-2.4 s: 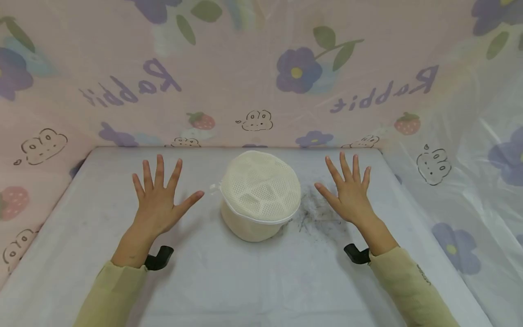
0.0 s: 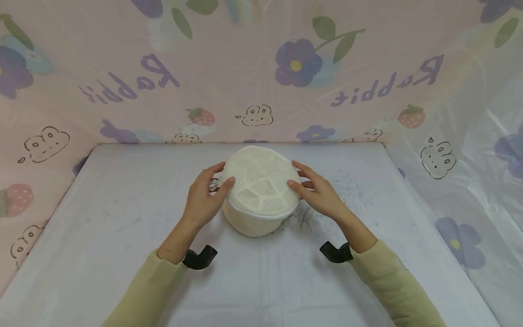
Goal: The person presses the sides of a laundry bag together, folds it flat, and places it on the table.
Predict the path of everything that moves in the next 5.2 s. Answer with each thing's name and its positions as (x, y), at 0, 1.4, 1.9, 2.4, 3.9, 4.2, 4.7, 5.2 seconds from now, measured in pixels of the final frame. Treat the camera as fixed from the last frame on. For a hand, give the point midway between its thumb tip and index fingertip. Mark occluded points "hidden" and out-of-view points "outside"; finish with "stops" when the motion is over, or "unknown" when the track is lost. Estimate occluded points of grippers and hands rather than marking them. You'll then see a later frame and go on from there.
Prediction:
white round mesh laundry bag: (259, 190) (256, 190) (255, 190) (253, 190) (254, 192) (254, 194) (254, 197) (255, 200)
left hand: (230, 171) (234, 174) (231, 175) (227, 176) (241, 180) (246, 185) (248, 192) (249, 196)
right hand: (292, 173) (285, 172) (282, 172) (278, 172) (269, 182) (264, 187) unknown

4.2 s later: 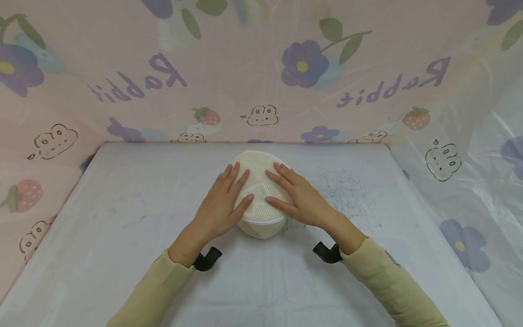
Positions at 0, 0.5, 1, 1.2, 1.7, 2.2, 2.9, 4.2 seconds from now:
white round mesh laundry bag: (259, 193) (259, 197) (259, 199) (260, 199) hidden hidden (258, 205) (257, 205)
left hand: (251, 184) (253, 191) (254, 195) (255, 196) unknown

